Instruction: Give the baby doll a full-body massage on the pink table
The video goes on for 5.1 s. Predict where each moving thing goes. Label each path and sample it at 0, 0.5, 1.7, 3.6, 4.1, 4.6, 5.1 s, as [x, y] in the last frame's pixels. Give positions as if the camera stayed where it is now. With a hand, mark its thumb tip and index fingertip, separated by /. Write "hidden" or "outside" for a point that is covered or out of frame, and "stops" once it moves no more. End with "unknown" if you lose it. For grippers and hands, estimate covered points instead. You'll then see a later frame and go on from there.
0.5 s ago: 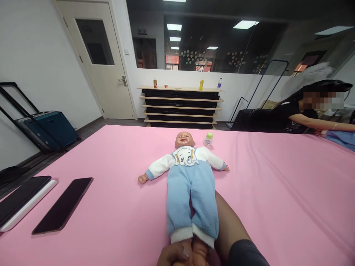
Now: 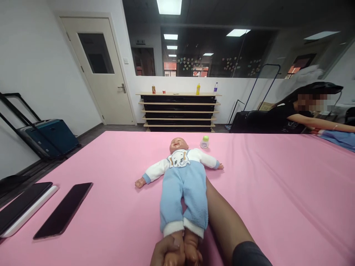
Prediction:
baby doll in blue and white romper: hidden [187, 184] [186, 186] [181, 183] [173, 185] stops

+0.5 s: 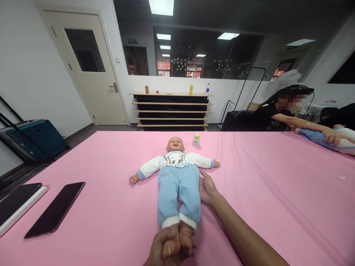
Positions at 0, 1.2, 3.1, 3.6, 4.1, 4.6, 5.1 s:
baby doll in blue and white romper: [178, 177] [176, 181] [173, 178] [165, 179] [165, 178] [166, 180] [165, 176]
right hand: [196, 169]/[187, 172] [195, 236]/[195, 210] [180, 177]/[186, 162] [173, 200]/[187, 179] [172, 216]/[180, 190] [185, 227]/[182, 194] [178, 155]/[185, 149]

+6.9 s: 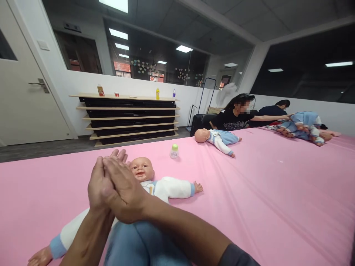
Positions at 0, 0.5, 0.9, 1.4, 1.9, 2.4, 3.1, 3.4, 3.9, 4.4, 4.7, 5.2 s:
left hand: [104, 157]/[120, 147] [110, 161]/[128, 145] [112, 173]/[130, 170] [112, 168]/[127, 167] [146, 206]/[153, 198] [142, 208]/[149, 195] [141, 210]/[149, 196] [142, 209]/[148, 192] [143, 226]/[148, 200] [148, 223]/[153, 199] [144, 213]/[150, 194] [142, 202]/[149, 190]
right hand: [105, 182]/[108, 156] [105, 195]/[123, 155] unknown

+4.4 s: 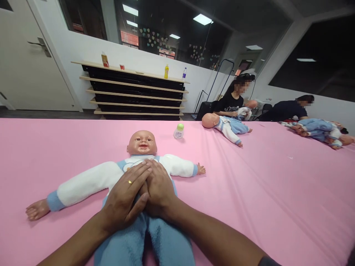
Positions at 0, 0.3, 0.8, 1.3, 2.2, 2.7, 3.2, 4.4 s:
left hand: [146, 193]/[153, 170] [143, 183]/[150, 166] [141, 173]/[150, 163] [131, 176]/[134, 164] [127, 172]/[131, 163] [138, 188]/[148, 176] [134, 172]/[142, 165] [136, 176]/[141, 161]
right hand: [141, 180]/[141, 162] [155, 173]/[157, 159] [142, 192]/[132, 175] [141, 182]/[137, 166] [136, 195]/[125, 188] [151, 174]/[147, 162] [150, 181]/[143, 172] [141, 192]/[134, 186]

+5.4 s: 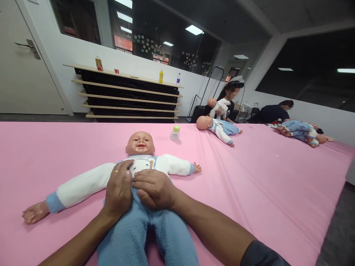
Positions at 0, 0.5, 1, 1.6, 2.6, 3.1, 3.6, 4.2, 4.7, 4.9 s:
left hand: [128, 172]/[135, 161] [139, 182]/[147, 170] [138, 176]/[145, 166] [139, 180]/[144, 168] [136, 176]/[140, 164] [139, 176]/[145, 167] [139, 180]/[144, 165] [141, 177]/[149, 166] [144, 185]/[147, 166] [145, 187]/[152, 171]
right hand: [138, 192]/[131, 185] [144, 177]/[139, 167] [147, 183]/[141, 177] [147, 174]/[141, 166] [144, 177]/[136, 170] [150, 175]/[147, 163] [148, 174]/[141, 166] [149, 182]/[141, 174] [142, 183]/[131, 177] [146, 176]/[137, 169]

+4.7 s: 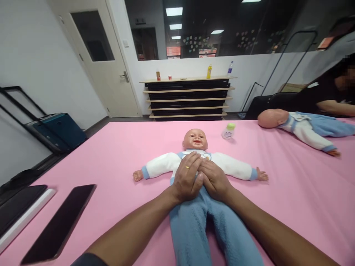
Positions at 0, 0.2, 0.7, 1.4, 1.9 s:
left hand: [202, 178]/[205, 161] [203, 180]/[210, 167] [198, 169]/[204, 163] [198, 173]/[203, 163] [193, 164]/[198, 159]
right hand: [199, 176]/[190, 168] [202, 170]/[194, 163] [209, 171]/[203, 160] [205, 168]/[199, 157] [203, 176]/[196, 169]

